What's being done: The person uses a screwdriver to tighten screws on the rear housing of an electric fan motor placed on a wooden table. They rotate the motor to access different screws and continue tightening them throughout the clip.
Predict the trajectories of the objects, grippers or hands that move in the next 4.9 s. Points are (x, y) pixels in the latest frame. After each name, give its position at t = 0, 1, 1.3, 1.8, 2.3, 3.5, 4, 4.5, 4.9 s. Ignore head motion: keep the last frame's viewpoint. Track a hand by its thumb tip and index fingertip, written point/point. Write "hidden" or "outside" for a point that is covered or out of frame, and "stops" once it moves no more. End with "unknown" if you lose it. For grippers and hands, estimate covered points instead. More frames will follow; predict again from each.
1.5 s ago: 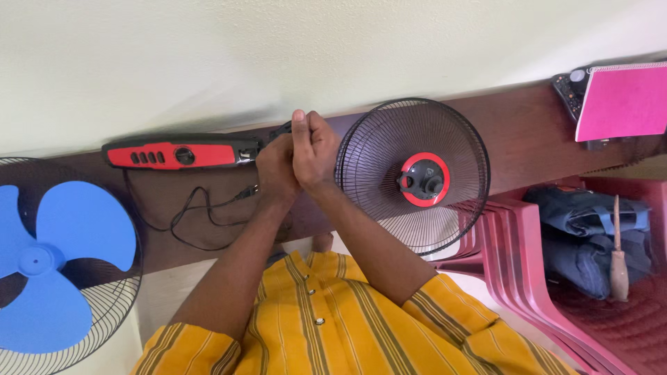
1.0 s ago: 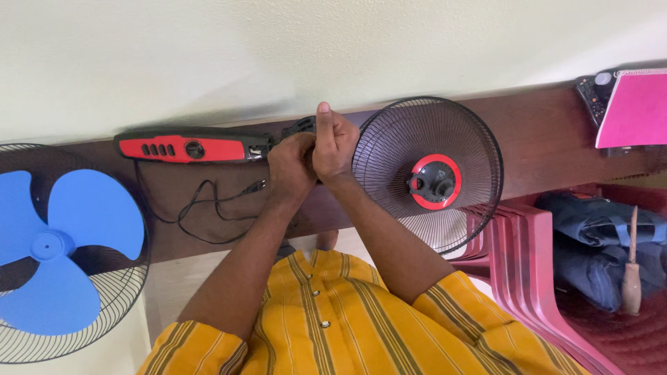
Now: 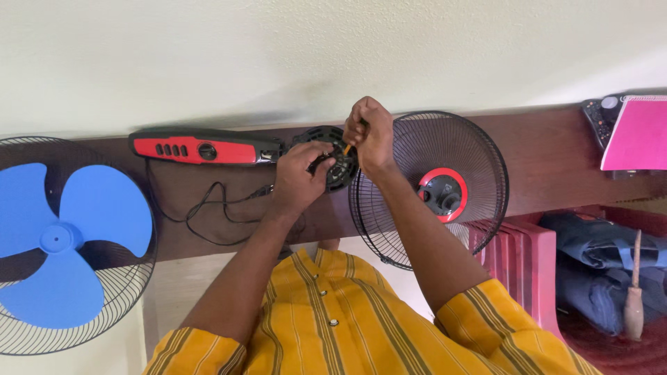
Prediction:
small green and yellow screwdriver: (349, 146) (345, 152) (347, 148) (350, 150) (359, 159) (354, 160) (346, 154) (348, 154) (350, 150)
black fan motor with red control column: (253, 153) (256, 145) (256, 143) (266, 147) (274, 155) (272, 153) (266, 151) stops
left hand: (331, 160)/(328, 147) (336, 180)/(325, 134) (335, 178)/(325, 132) (346, 180)/(337, 135) (356, 184)/(350, 140) (337, 172)/(342, 138) (349, 159)/(349, 145) (350, 159)/(350, 146) (350, 155)/(351, 136)
right hand: (365, 110)/(362, 121) (345, 138)/(350, 133) (338, 140)/(351, 139) (338, 149)/(346, 136) (364, 154)/(365, 148) (346, 167)/(352, 166) (347, 166)/(346, 161) (343, 168)/(348, 160) (359, 164)/(359, 144)

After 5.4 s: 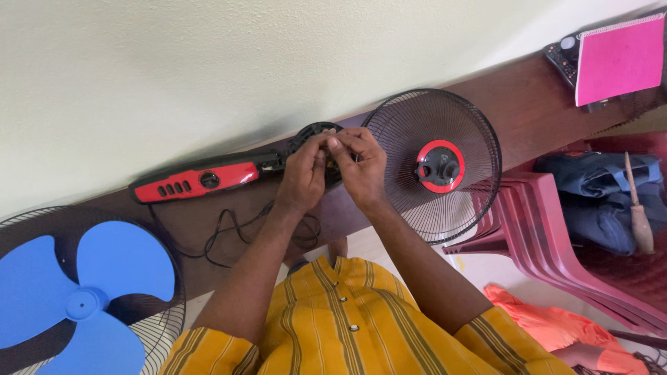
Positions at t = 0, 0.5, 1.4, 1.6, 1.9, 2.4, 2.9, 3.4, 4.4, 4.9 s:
small green and yellow screwdriver: (331, 148) hidden hidden hidden hidden hidden hidden hidden (312, 166) (317, 163)
left hand: (322, 149)/(329, 135) (321, 142)/(323, 131) (325, 152)/(320, 144) (320, 156)/(317, 135) (320, 156)/(316, 132) (314, 161)/(311, 135) (311, 163)/(311, 137) (312, 162)/(310, 137) (301, 162)/(310, 136) (302, 167)/(310, 136)
right hand: (332, 142)/(331, 136) (326, 148)/(316, 148) (317, 139)/(309, 154) (316, 140)/(312, 163) (314, 141)/(312, 165) (303, 146)/(302, 167) (293, 156)/(300, 177) (299, 159)/(298, 165) (310, 165)/(307, 155) (316, 153)/(316, 143)

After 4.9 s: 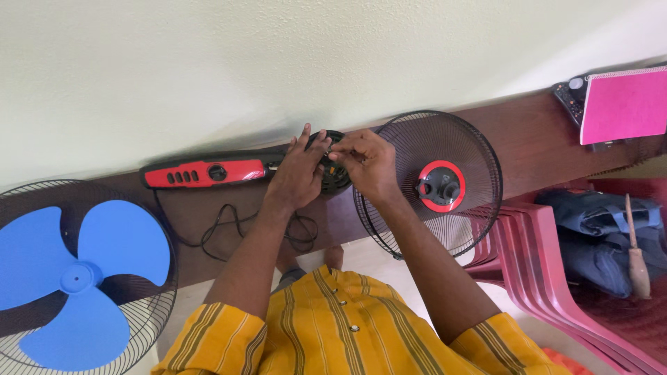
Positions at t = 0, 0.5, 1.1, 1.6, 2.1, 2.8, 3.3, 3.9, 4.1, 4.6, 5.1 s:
small green and yellow screwdriver: (333, 165) (338, 164) (342, 166) (345, 162) (355, 154) (331, 156) (330, 153) (330, 153) (330, 153) (326, 152) hidden
left hand: (317, 168)/(329, 138) (334, 181)/(330, 137) (350, 198)/(331, 139) (350, 194)/(331, 138) (351, 197)/(330, 141) (351, 197)/(315, 124) (351, 196)/(316, 130) (350, 195)/(315, 129) (350, 195)/(316, 129) (348, 192)/(324, 132) (342, 178)/(308, 129)
right hand: (334, 155)/(335, 146) (337, 156)/(335, 145) (342, 156)/(340, 142) (346, 153)/(342, 143) (363, 146)/(357, 134) (333, 147)/(332, 137) (324, 146)/(324, 137) (324, 147)/(325, 137) (323, 147)/(324, 138) (313, 142)/(316, 135) (309, 139)/(299, 133)

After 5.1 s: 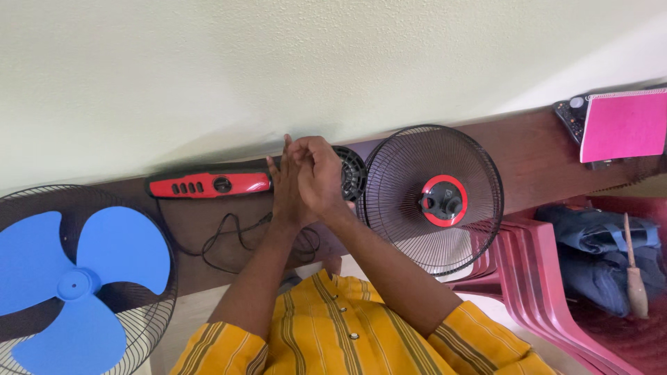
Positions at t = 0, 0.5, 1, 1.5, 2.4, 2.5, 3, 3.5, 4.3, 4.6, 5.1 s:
left hand: (339, 191)/(306, 142) (328, 193)/(304, 151) (324, 196)/(310, 152) (326, 191)/(308, 149) (342, 209)/(300, 149) stops
right hand: (306, 153)/(297, 147) (291, 141)/(300, 166) (284, 146)/(300, 171) (270, 170)/(294, 183) (321, 167)/(310, 158) (323, 166)/(318, 160) (307, 169)/(308, 163) (308, 174)/(292, 169) (323, 168)/(312, 160) (319, 169)/(303, 156) (320, 170)/(307, 156)

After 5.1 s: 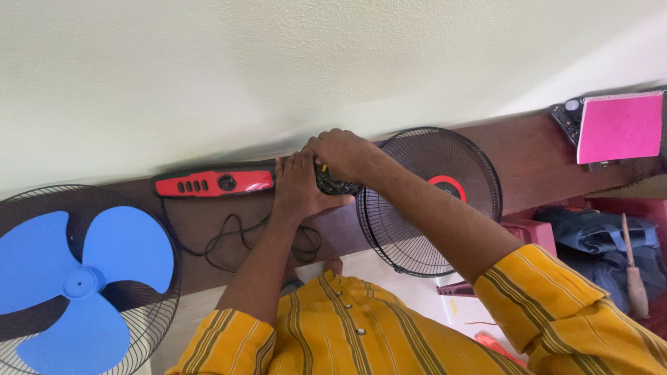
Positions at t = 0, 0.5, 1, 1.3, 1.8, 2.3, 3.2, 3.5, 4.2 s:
small green and yellow screwdriver: (324, 167) (324, 166) (332, 152) (370, 152) (362, 163) (361, 164) (357, 159) (357, 160) (350, 164)
right hand: (329, 167)/(316, 153) (321, 162)/(315, 154) (333, 158)/(327, 144) (369, 145)/(372, 147) (358, 160)/(364, 159) (355, 162)/(362, 159) (346, 159)/(357, 156) (347, 160)/(357, 156) (348, 144)/(341, 136)

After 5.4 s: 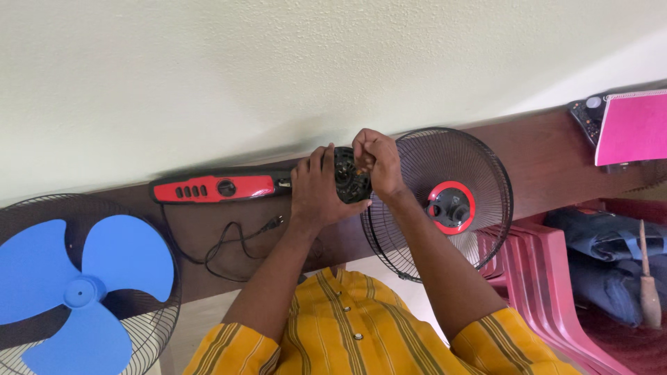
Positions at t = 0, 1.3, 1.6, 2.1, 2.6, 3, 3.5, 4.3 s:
small green and yellow screwdriver: (361, 169) (364, 161) (364, 160) (375, 161) (384, 170) stops
black fan motor with red control column: (268, 185) (272, 184) (272, 184) (280, 183) (287, 187) stops
left hand: (368, 205)/(330, 148) (372, 206)/(332, 147) (373, 207)/(332, 147) (376, 189)/(340, 143) (376, 190)/(357, 157) stops
right hand: (369, 142)/(360, 154) (354, 157)/(351, 139) (360, 162)/(360, 139) (374, 158)/(375, 138) (383, 166)/(386, 150) (385, 166)/(390, 151) (391, 160)/(393, 149) (384, 161)/(389, 149)

